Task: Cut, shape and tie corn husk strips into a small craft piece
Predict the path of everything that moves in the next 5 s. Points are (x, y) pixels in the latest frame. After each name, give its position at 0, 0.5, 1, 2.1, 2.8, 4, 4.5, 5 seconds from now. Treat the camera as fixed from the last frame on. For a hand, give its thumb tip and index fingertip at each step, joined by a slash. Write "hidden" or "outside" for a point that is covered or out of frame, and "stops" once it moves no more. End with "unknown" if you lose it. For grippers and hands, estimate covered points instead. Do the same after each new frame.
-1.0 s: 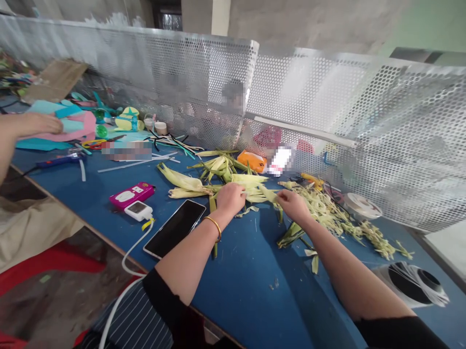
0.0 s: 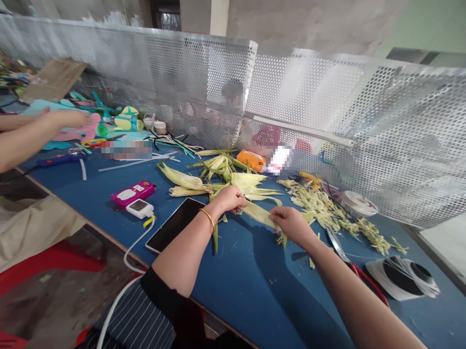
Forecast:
narrow pale green corn husk: (258, 213) (257, 209) (252, 203) (256, 195) (288, 207) stops
broad pale yellow corn husk: (181, 178) (181, 178) (181, 178) (181, 178) (181, 178) (181, 178) (194, 162) (209, 142)
left hand: (244, 205)/(246, 206) (236, 209)/(240, 212) (240, 197)/(238, 200) (235, 200)/(238, 204) (241, 185)/(244, 186) (241, 178)/(245, 181) (230, 169)/(233, 167) (219, 164)/(221, 164)
right hand: (273, 217)/(270, 224) (274, 208)/(269, 210) (251, 191)/(252, 193) (269, 198)/(265, 202) (294, 186)/(290, 186) (279, 186)/(277, 189) unknown

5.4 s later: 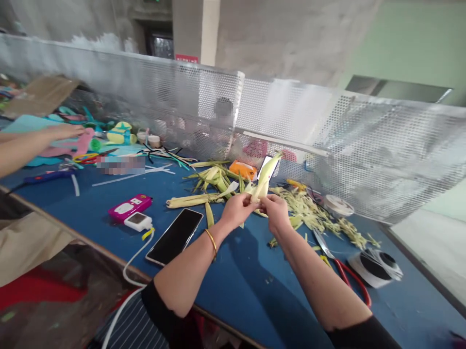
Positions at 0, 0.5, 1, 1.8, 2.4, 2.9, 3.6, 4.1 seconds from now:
scissors with red and yellow handles: (336, 264) (330, 260) (332, 259) (273, 222) (272, 225) stops
broad pale yellow corn husk: (266, 175) (251, 174) (254, 188) (249, 169) (263, 178) (269, 179) stops
left hand: (257, 200)/(256, 203) (251, 189)/(248, 196) (249, 197)/(249, 202) (244, 186)/(242, 189) (253, 196)/(250, 195) stops
right hand: (258, 194)/(259, 199) (335, 269)/(336, 266) (339, 272)/(340, 253) (264, 219)/(261, 218) (264, 220)/(260, 226) (261, 224)/(260, 225) (259, 224)/(260, 231) (260, 229)/(259, 229)

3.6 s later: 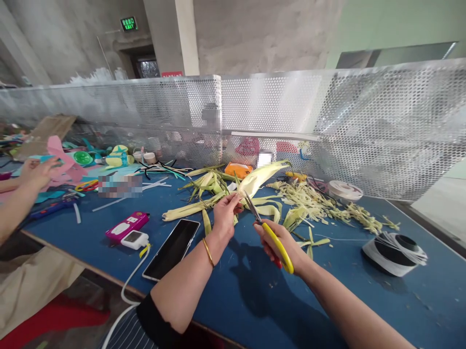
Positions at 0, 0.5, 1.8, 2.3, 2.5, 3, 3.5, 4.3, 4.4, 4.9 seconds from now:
broad pale yellow corn husk: (258, 177) (263, 178) (269, 181) (268, 185) (267, 186) (266, 189) (274, 198) (273, 198) (273, 200) (273, 205)
left hand: (243, 194)/(240, 196) (244, 195)/(242, 195) (240, 191)/(243, 209) (241, 191)/(242, 208) (241, 190)/(242, 207) (237, 188)/(238, 206) (244, 192)/(242, 211) (240, 191)/(242, 209) (240, 192)/(240, 210) (240, 194)/(241, 215)

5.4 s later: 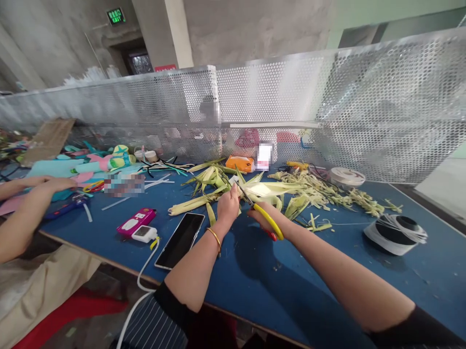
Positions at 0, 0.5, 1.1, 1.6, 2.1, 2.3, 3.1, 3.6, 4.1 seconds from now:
scissors with red and yellow handles: (258, 210) (254, 214) (265, 250) stops
broad pale yellow corn husk: (268, 190) (263, 194) (263, 194) (263, 194) (253, 198) (253, 202) (227, 184) (231, 189) (236, 171)
left hand: (235, 184)/(239, 203) (215, 175)/(226, 192) (273, 211)/(272, 207) (253, 196)/(254, 196) unknown
right hand: (245, 210)/(254, 220) (242, 216)/(254, 226) (274, 219)/(275, 202) (295, 180)/(299, 183) (261, 197)/(257, 188) (262, 197)/(259, 193) (236, 180)/(241, 184) (240, 181)/(244, 178) (251, 177)/(252, 178)

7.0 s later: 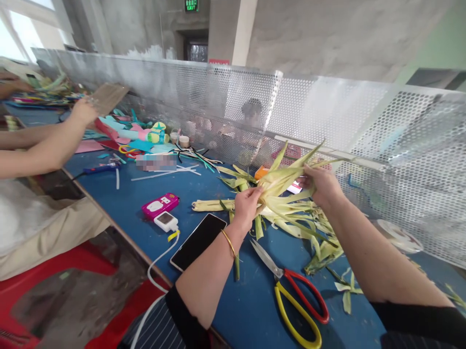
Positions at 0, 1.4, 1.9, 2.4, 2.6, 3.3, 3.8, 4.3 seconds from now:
scissors with red and yellow handles: (290, 291) (286, 289) (301, 264) (270, 238) (270, 236) (270, 229) (314, 309) (314, 309)
leafy corn husk cluster: (279, 182) (265, 202) (263, 201) (267, 200) (268, 200) (263, 200) (275, 204) (275, 204)
long green corn husk strip: hidden hidden hidden hidden hidden hidden (330, 215) (356, 265)
left hand: (265, 186)/(265, 191) (252, 192)/(248, 196) (251, 192)/(247, 196) (251, 192)/(247, 196) (252, 192)/(248, 196) (248, 187)/(246, 190) (315, 237)/(312, 248) (351, 279)/(344, 272)
right hand: (300, 166)/(301, 169) (303, 306)/(283, 267) (297, 269)/(284, 247) (277, 218)/(261, 232) (276, 213)/(261, 229) (268, 213)/(260, 220) (322, 285)/(312, 271) (340, 262)/(340, 265)

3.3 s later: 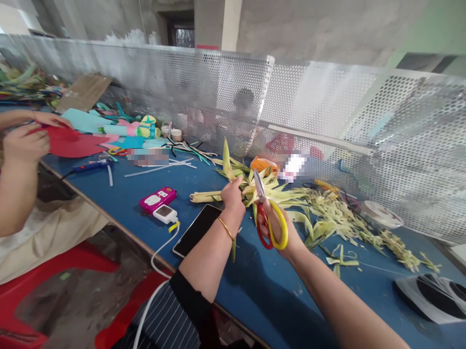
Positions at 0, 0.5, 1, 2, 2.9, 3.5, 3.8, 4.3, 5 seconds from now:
scissors with red and yellow handles: (267, 213) (310, 282) stops
leafy corn husk cluster: (259, 189) (287, 196) stops
long green corn husk strip: hidden (321, 197) (344, 239) (339, 240) (308, 250) (321, 263) (398, 243) (431, 277) (348, 264)
left hand: (243, 176)/(242, 180) (308, 217)/(305, 228) (340, 251)/(334, 247) (320, 245)/(311, 244) (318, 238)/(317, 238) (309, 233)/(308, 245) (294, 222)/(292, 233) (328, 200)/(327, 193) (265, 196)/(269, 196)
right hand: (264, 199)/(257, 206) (315, 259)/(306, 248) (331, 238)/(330, 241) (349, 231)/(349, 235) (330, 233)/(322, 233) (327, 238)/(326, 246) (443, 245)/(442, 255) (425, 235)/(417, 231) (348, 231)/(342, 226)

